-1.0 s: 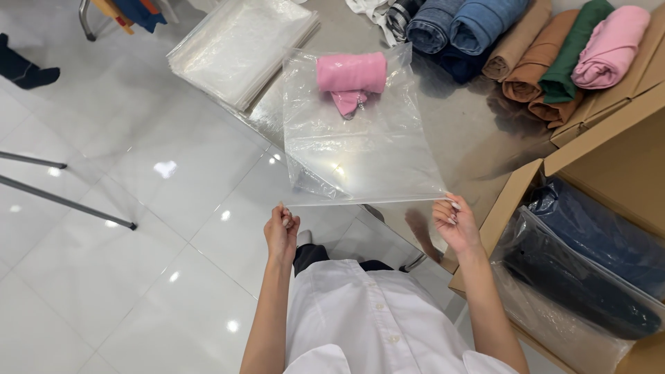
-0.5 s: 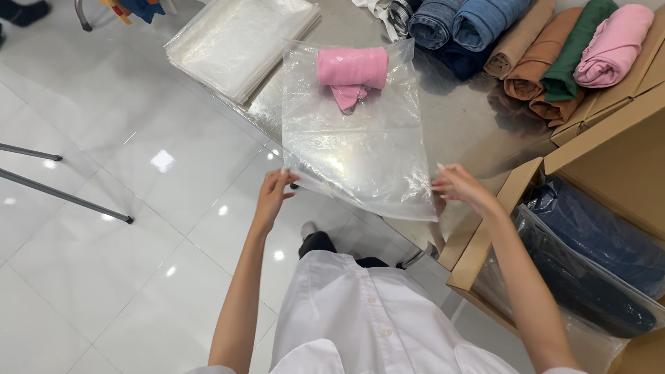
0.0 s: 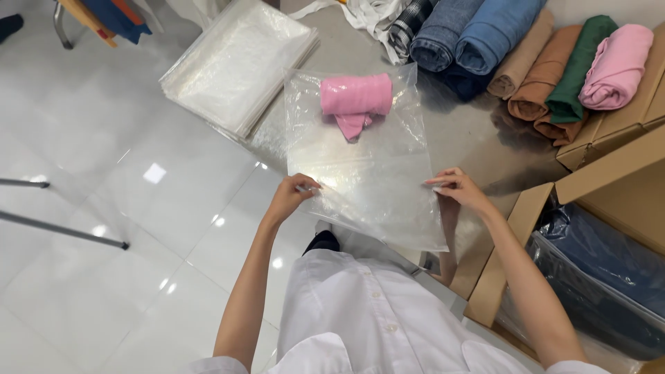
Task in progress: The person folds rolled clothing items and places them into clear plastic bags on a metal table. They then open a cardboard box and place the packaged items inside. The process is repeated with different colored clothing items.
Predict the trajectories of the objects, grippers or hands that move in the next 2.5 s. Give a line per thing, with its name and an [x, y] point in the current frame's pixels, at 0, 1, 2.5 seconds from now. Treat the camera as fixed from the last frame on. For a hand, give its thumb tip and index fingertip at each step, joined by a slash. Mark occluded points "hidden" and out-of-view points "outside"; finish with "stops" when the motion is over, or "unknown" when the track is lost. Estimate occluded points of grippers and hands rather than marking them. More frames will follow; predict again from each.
clear plastic zip bag: [362, 154] [355, 110] [542, 241]
rolled pink garment: [355, 99] [354, 98] [546, 233]
left hand: [317, 193]/[321, 186] [297, 105]/[279, 101] [486, 206]/[473, 197]
right hand: [437, 190]/[429, 178] [419, 129]/[428, 128] [623, 279]/[630, 259]

